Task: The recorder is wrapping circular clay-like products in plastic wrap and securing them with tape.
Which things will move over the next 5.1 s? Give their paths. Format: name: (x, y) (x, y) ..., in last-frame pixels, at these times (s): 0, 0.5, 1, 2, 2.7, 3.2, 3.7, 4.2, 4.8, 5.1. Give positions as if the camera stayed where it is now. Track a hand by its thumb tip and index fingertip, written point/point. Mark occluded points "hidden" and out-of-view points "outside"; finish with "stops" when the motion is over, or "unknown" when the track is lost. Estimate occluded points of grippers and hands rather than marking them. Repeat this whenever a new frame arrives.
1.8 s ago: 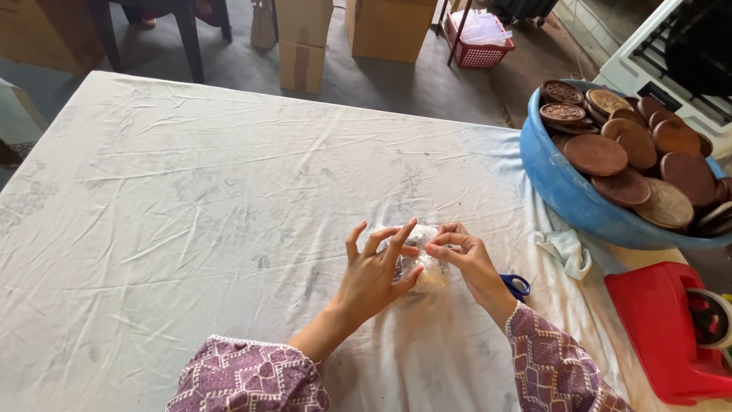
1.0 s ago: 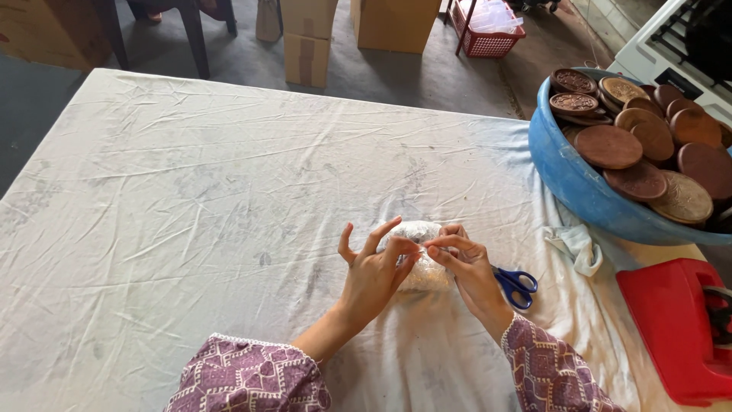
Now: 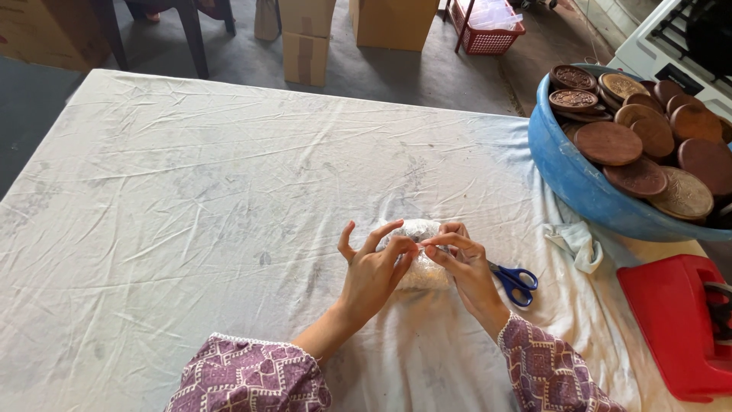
left hand: (413, 252)/(413, 246) (415, 255)/(412, 250) (423, 261)/(418, 253) (419, 262)/(416, 241) (417, 265)/(406, 235) (417, 265)/(403, 233) (416, 267)/(403, 231) (412, 268)/(401, 231) stops
right hand: (427, 253)/(426, 246) (422, 254)/(430, 246) (440, 244)/(439, 241) (422, 252)/(427, 243) (417, 244)/(427, 227) (419, 239)/(421, 233) (417, 235)/(423, 209) (414, 244)/(420, 222) (411, 250)/(416, 221) (414, 242)/(414, 217)

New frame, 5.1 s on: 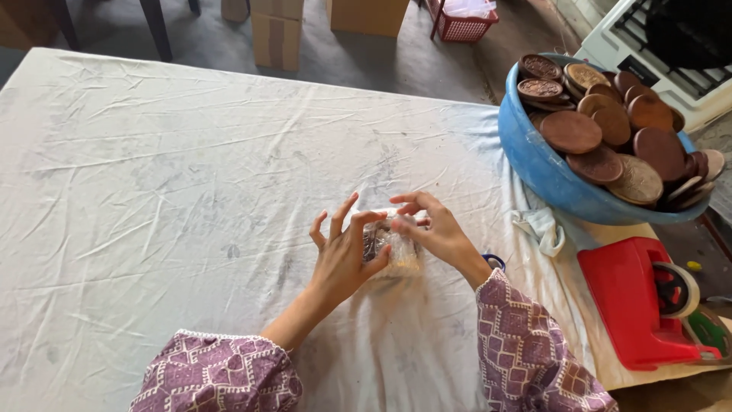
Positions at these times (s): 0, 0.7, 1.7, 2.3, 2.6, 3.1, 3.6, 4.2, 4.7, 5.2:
left hand: (388, 249)/(379, 214) (346, 222)/(342, 228) (406, 279)/(361, 208) (391, 271)/(340, 204) (370, 237)/(362, 213) (389, 288)/(373, 214) (387, 303)/(363, 209) (392, 290)/(372, 213) (390, 282)/(368, 209) (395, 283)/(373, 209)
right hand: (392, 227)/(392, 202) (425, 216)/(406, 230) (421, 239)/(416, 205) (423, 264)/(424, 201) (396, 292)/(417, 210) (395, 295)/(404, 214) (446, 238)/(451, 207) (442, 222)/(447, 191) (423, 143)/(431, 131) (464, 79)/(494, 75)

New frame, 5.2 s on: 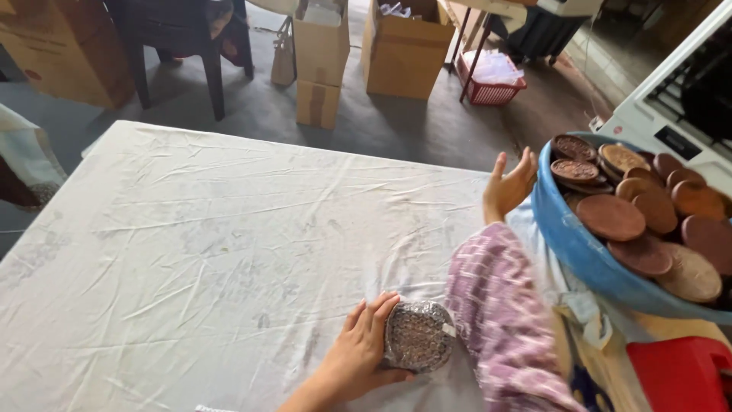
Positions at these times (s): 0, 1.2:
left hand: (412, 380)/(392, 296) (299, 283)/(297, 248)
right hand: (491, 156)/(522, 153) (482, 280)/(462, 261)

